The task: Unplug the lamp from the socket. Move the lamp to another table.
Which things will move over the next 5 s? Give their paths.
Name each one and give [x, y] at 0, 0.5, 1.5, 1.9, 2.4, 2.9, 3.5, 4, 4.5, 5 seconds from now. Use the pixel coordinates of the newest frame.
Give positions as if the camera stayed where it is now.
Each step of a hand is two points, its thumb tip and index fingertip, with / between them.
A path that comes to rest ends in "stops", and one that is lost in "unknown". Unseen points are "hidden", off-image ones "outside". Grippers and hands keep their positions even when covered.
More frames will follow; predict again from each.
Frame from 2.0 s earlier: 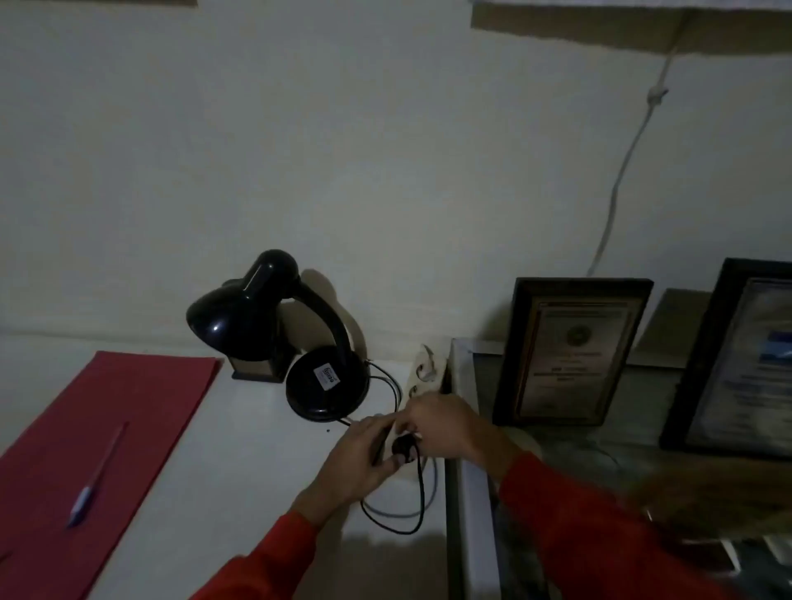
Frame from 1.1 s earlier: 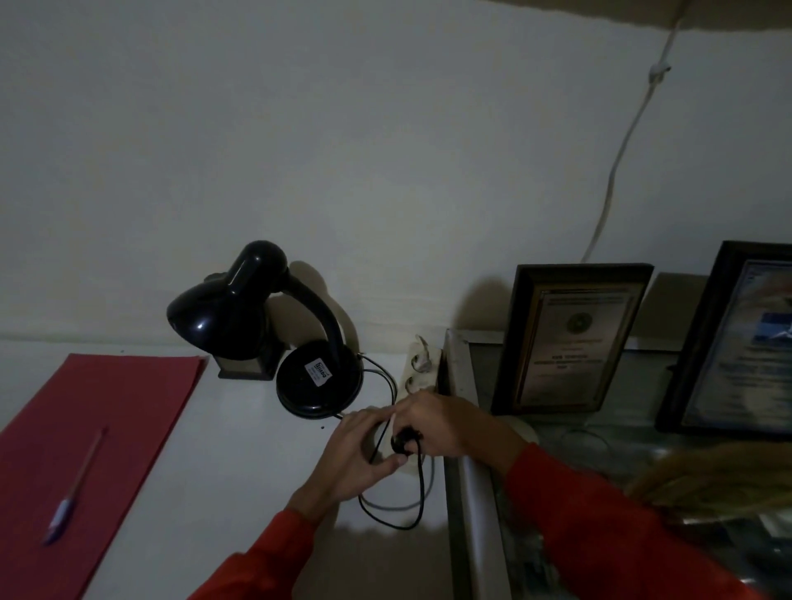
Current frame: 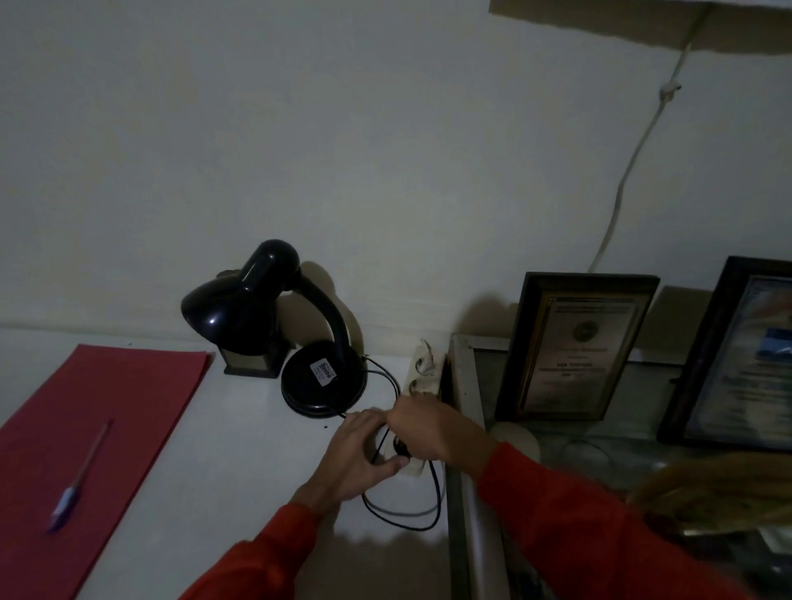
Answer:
black desk lamp: [293, 319] [293, 319] [293, 319] [293, 319] [293, 319] [298, 321] [256, 356] [226, 461] outside outside
black lamp plug with cord: [403, 445] [403, 443] [404, 393] [400, 367] [405, 376] [404, 376] [420, 356] [429, 401] [448, 590] outside
left hand: [410, 456]/[399, 417] [407, 458]/[400, 417] [407, 455]/[402, 409] [340, 392]/[350, 380] [320, 288]/[336, 280] [278, 271]/[323, 271] [209, 277]/[282, 312] [178, 365]/[237, 416] [80, 568]/outside outside
right hand: [407, 427]/[401, 422] [401, 444]/[398, 432] [401, 403]/[398, 391] [399, 372]/[390, 369] [400, 380]/[391, 379] [399, 380]/[392, 378] [418, 359]/[406, 358] [422, 408]/[407, 399] [442, 592]/[415, 588] outside

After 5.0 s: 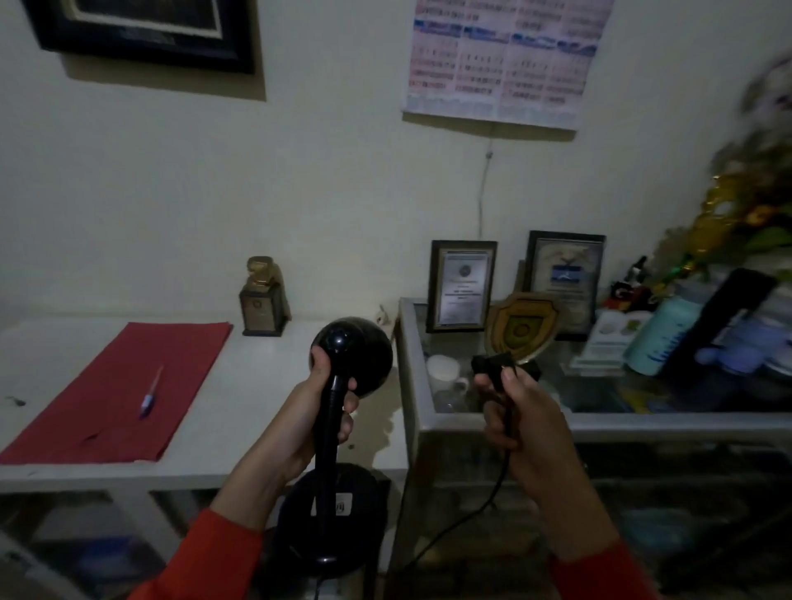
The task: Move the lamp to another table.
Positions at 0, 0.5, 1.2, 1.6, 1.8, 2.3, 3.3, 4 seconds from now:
black desk lamp: [332, 430] [535, 537] hidden hidden hidden hidden hidden hidden
black lamp plug with cord: [501, 369] outside hidden hidden hidden hidden hidden hidden
left hand: [321, 343]/[360, 387] [560, 425]/[594, 501] unknown
right hand: [500, 371]/[486, 372] outside unknown

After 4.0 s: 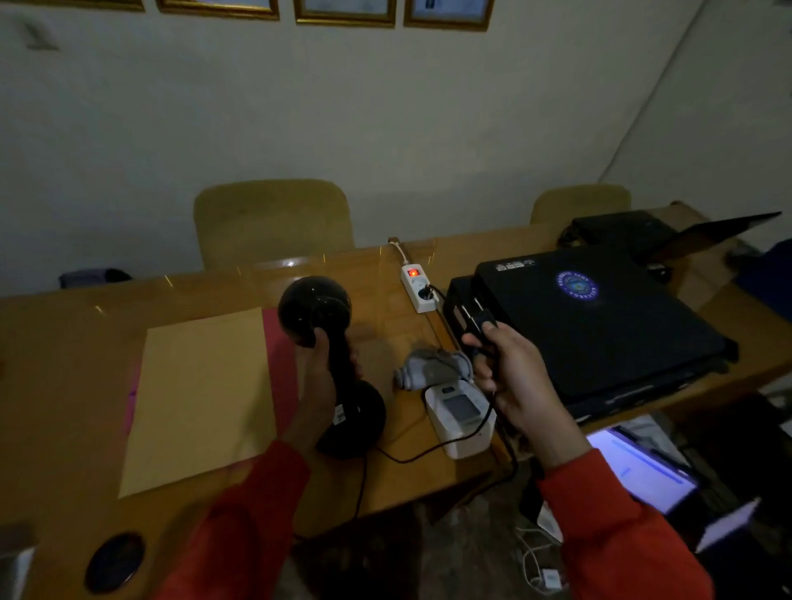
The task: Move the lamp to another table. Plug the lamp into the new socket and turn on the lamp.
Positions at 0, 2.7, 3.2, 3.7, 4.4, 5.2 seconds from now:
black desk lamp: [335, 359] [322, 357] [322, 357] [322, 357] [335, 357] [386, 374]
black lamp plug with cord: [481, 325] [429, 276] hidden hidden [421, 280] [421, 280]
right hand: [481, 326]/[467, 328] [424, 270]/[428, 267] unknown

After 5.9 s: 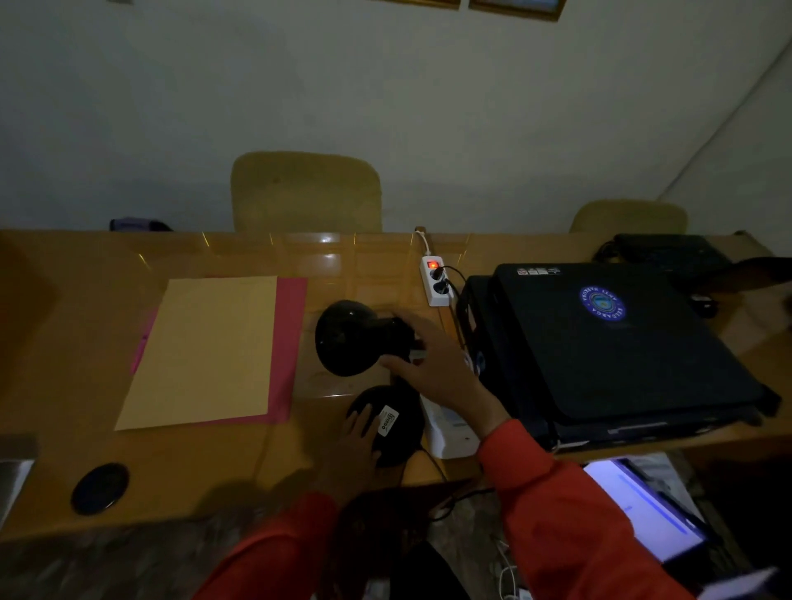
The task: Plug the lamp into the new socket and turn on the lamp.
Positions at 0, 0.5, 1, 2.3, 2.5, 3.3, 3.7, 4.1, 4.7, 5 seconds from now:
left hand: [379, 443]/[376, 407] [379, 449]/[378, 411] [381, 446]/[379, 408] [379, 452]/[369, 412] [383, 455]/[368, 408] [395, 449]/[364, 404] [395, 449]/[363, 404] [389, 454]/[364, 407] stops
right hand: [381, 356]/[395, 307] [401, 362]/[409, 326] [411, 371]/[417, 331] [410, 406]/[405, 385] stops

